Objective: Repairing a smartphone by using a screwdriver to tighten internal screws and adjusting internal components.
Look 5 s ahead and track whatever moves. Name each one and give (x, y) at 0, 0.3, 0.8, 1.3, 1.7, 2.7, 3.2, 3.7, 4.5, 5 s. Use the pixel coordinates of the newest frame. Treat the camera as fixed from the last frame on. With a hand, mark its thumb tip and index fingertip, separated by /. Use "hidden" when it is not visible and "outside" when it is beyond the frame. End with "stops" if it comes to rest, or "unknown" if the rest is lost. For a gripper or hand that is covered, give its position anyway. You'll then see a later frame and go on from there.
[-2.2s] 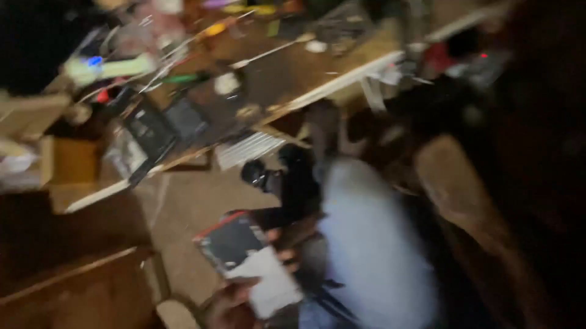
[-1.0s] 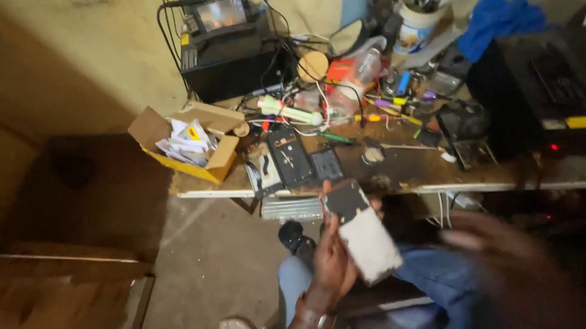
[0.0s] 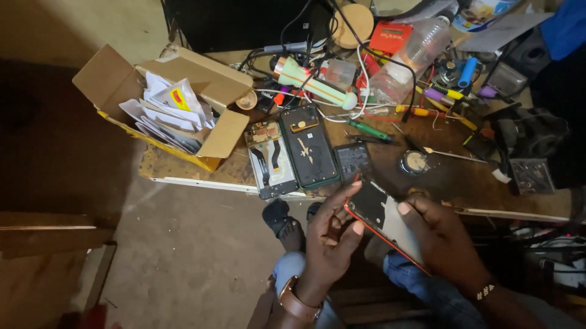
smartphone body: (388, 226) (384, 223) (377, 217) (353, 208) (346, 213) (342, 209) (339, 210) (348, 222) (367, 238) (378, 233)
red-edged phone back cover: (388, 226) (384, 223) (377, 217) (353, 208) (346, 213) (342, 209) (339, 210) (348, 222) (367, 238) (378, 233)
left hand: (358, 222)/(356, 186) (358, 223)/(356, 190) (347, 216)/(342, 175) (363, 213)/(307, 166) (355, 211)/(314, 165) (357, 205)/(309, 162) (350, 205)/(311, 164) (355, 215)/(324, 167) (399, 243)/(347, 172) (391, 248)/(365, 159)
right hand: (400, 208)/(400, 227) (400, 208)/(395, 226) (403, 205)/(396, 214) (387, 224)/(372, 205) (378, 268)/(354, 227) (370, 261)/(352, 222) (361, 257)/(339, 222) (353, 234)/(357, 228) (379, 200)/(369, 183) (401, 197)/(378, 179)

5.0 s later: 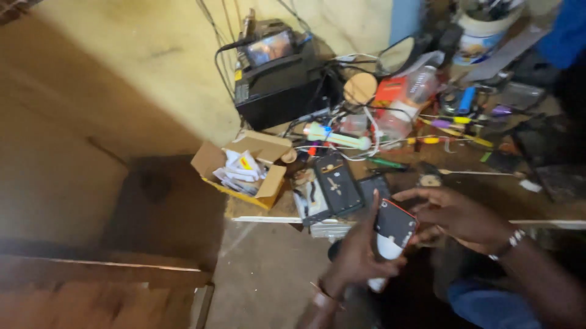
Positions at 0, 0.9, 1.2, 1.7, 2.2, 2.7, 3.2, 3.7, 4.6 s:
smartphone body: (391, 242) (361, 179) (378, 182) (398, 175) (410, 173) (413, 175) (419, 180) (453, 196) (436, 193)
red-edged phone back cover: (391, 242) (361, 179) (378, 182) (398, 175) (412, 173) (415, 175) (421, 180) (455, 197) (438, 194)
small round tin: (430, 181) (430, 181) (455, 156) (477, 156) stops
left hand: (398, 252)/(366, 184) (377, 158)/(332, 147) (401, 170)/(358, 150) (431, 162)/(372, 142) (427, 155)/(388, 128) (434, 165)/(392, 128) (445, 174)/(408, 129) (478, 208)/(439, 141) (464, 225)/(470, 124)
right hand: (406, 211)/(391, 200) (391, 212)/(399, 172) (424, 178)/(424, 169) (426, 204)/(404, 187) (419, 205)/(414, 190) (419, 201)/(419, 195) (424, 188)/(418, 174) (466, 169)/(458, 138) (473, 182)/(452, 171)

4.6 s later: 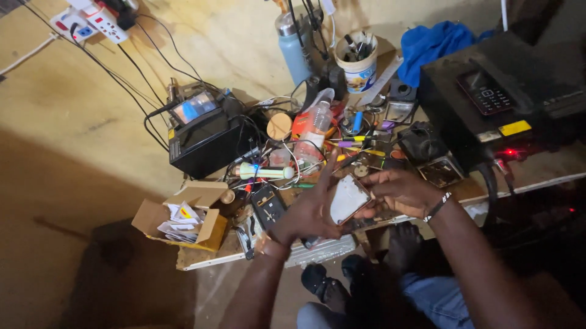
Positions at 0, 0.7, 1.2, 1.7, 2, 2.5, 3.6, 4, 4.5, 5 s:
smartphone body: (337, 208) (311, 185) (314, 188) (317, 180) (314, 186) (313, 194) (282, 226) (290, 248) (281, 254) (275, 252)
red-edged phone back cover: (339, 208) (315, 184) (319, 187) (324, 176) (320, 180) (323, 179) (377, 174) (375, 180) (365, 194) (382, 195)
left hand: (349, 232)/(338, 151) (317, 167)/(290, 166) (321, 171)/(289, 162) (324, 165)/(294, 147) (312, 171)/(297, 150) (302, 177)/(291, 158) (258, 215)/(258, 196) (268, 233)/(271, 212) (260, 238)/(268, 215) (253, 238)/(261, 215)
right hand: (370, 193)/(356, 186) (324, 207)/(326, 175) (337, 195)/(331, 178) (332, 187)/(325, 179) (324, 196)/(312, 184) (322, 194)/(316, 181) (387, 169)/(395, 171) (406, 170)/(400, 176) (402, 185)/(395, 185) (405, 176)/(401, 178)

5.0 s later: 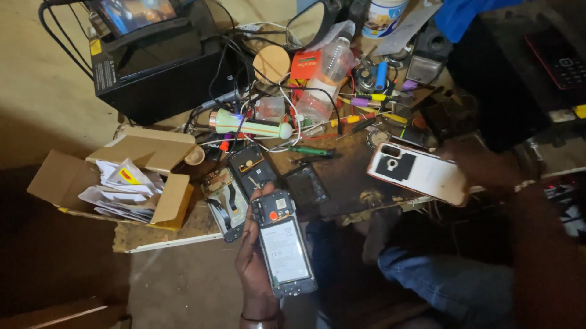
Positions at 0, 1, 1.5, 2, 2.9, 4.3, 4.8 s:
smartphone body: (283, 244) (282, 245) (282, 247) (283, 244) (307, 250) (326, 231) (327, 233)
red-edged phone back cover: (418, 174) (373, 176) (373, 176) (355, 165) stops
green screwdriver: (309, 151) (309, 151) (309, 151) (309, 151) (335, 134) (385, 197) (390, 200)
left hand: (254, 226)/(258, 190) (249, 228)/(254, 191) (254, 227)/(261, 191) (251, 226)/(254, 190) (277, 234)/(295, 191) (309, 215)/(307, 177) (304, 214)/(305, 176)
right hand: (433, 150)/(423, 151) (302, 173)/(305, 169) (329, 173)/(336, 175) (365, 192)/(368, 150) (340, 145)/(337, 137) (391, 198)/(381, 187) (394, 202)/(384, 192)

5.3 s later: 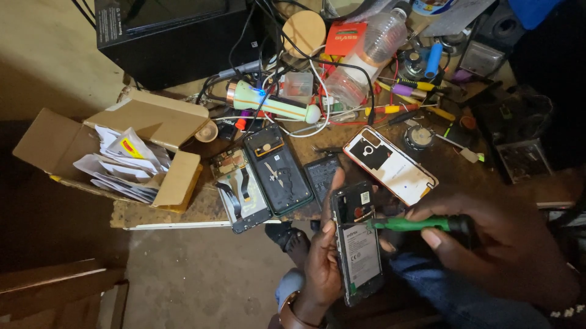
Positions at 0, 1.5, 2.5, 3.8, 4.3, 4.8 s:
smartphone body: (357, 243) (402, 226) (401, 220) (407, 234) (417, 241) (414, 240)
green screwdriver: (419, 224) (482, 187) (484, 190) (491, 185) (505, 188) (486, 186)
left hand: (331, 221)/(337, 172) (372, 173)/(417, 172) (375, 175)/(398, 157) (373, 193)/(432, 199) (390, 203)/(402, 160) (395, 201)/(399, 160)
right hand: (428, 234)/(413, 219) (466, 198)/(466, 156) (470, 197)/(461, 171) (466, 192)/(464, 174) (481, 193)/(479, 176) (479, 200)/(453, 182)

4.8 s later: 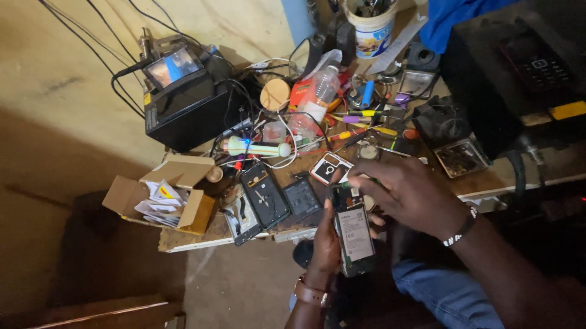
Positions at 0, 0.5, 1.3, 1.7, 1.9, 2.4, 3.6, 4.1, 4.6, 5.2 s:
green screwdriver: (359, 178) (361, 174) (366, 176) (364, 179) (370, 177) (380, 178) (354, 186) (356, 180) (363, 181) (364, 179)
left hand: (327, 201)/(338, 172) (324, 201)/(333, 171) (326, 201)/(347, 181) (328, 201)/(364, 193) (324, 202)/(366, 195) (304, 202)/(361, 187) (317, 203)/(343, 182) (317, 202)/(358, 197) (318, 204)/(331, 176) (315, 204)/(329, 175)
right hand: (354, 188)/(348, 179) (362, 176)/(350, 166) (361, 189)/(356, 169) (357, 182)/(357, 171) (359, 183)/(355, 167) (376, 183)/(372, 173) (355, 194)/(343, 179) (361, 192)/(347, 162) (351, 184)/(351, 175) (355, 185)/(349, 174)

